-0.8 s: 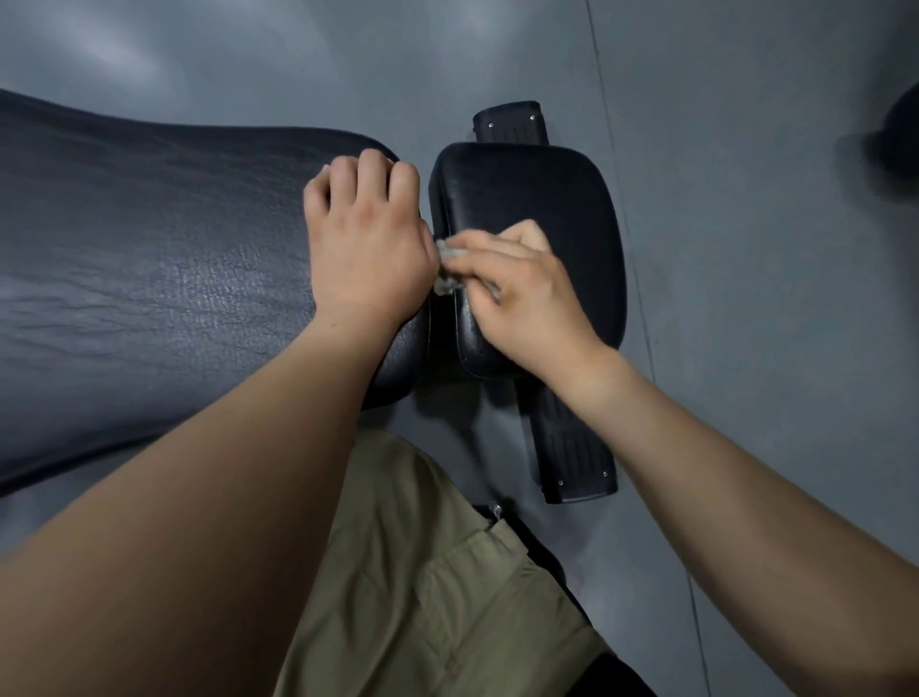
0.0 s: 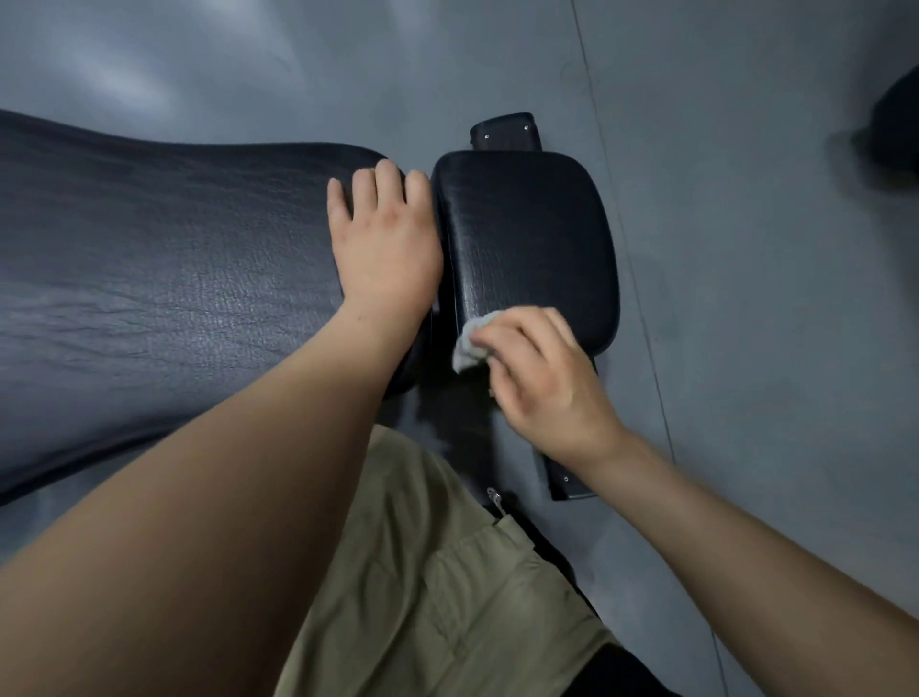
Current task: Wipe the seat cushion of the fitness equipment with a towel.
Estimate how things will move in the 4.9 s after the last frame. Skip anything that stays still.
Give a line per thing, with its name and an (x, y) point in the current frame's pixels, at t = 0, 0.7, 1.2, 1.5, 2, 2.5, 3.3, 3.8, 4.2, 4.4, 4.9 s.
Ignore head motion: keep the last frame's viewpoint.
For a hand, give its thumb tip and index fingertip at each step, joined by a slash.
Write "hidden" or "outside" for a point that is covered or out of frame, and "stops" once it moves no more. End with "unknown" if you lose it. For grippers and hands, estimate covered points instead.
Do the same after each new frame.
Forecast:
pale green towel: (475, 342) (498, 356) (480, 340) (553, 265) (522, 223) (574, 202) (614, 222) (541, 146) (448, 174) (450, 271) (337, 193)
left hand: (394, 221)/(397, 205) (462, 234)/(422, 201) (465, 234)/(425, 191) (464, 232)/(426, 190) (465, 233)/(427, 190) (465, 232)/(429, 189) (465, 231)/(427, 190) (418, 220)/(406, 182) (355, 260)/(349, 216) (355, 259)/(349, 219) (288, 283)/(279, 254)
right hand: (505, 353)/(483, 334) (521, 379)/(527, 358) (499, 361)/(503, 350) (578, 280)/(571, 268) (546, 242)/(540, 234) (595, 219)/(594, 222) (621, 241)/(620, 244) (575, 161)/(542, 137) (483, 171)/(440, 163) (483, 282)/(444, 275) (358, 209)/(339, 189)

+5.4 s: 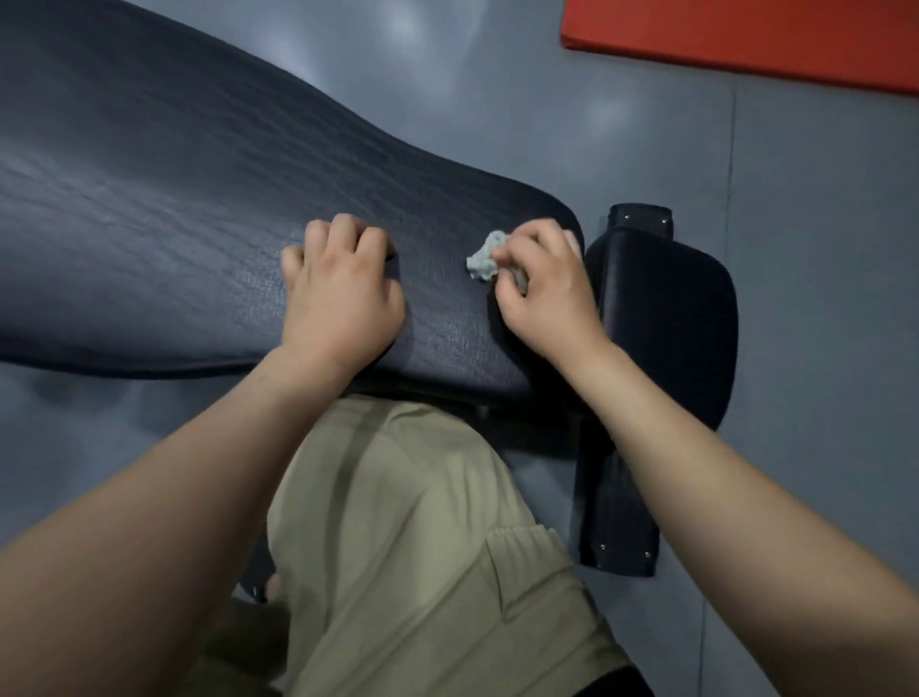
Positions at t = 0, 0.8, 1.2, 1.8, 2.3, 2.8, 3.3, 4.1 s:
pale green towel: (491, 257) (124, 206) outside hidden hidden hidden hidden hidden
left hand: (381, 279)/(379, 256) (48, 238)/(52, 217) outside unknown
right hand: (511, 272)/(502, 265) (155, 207)/(137, 198) unknown

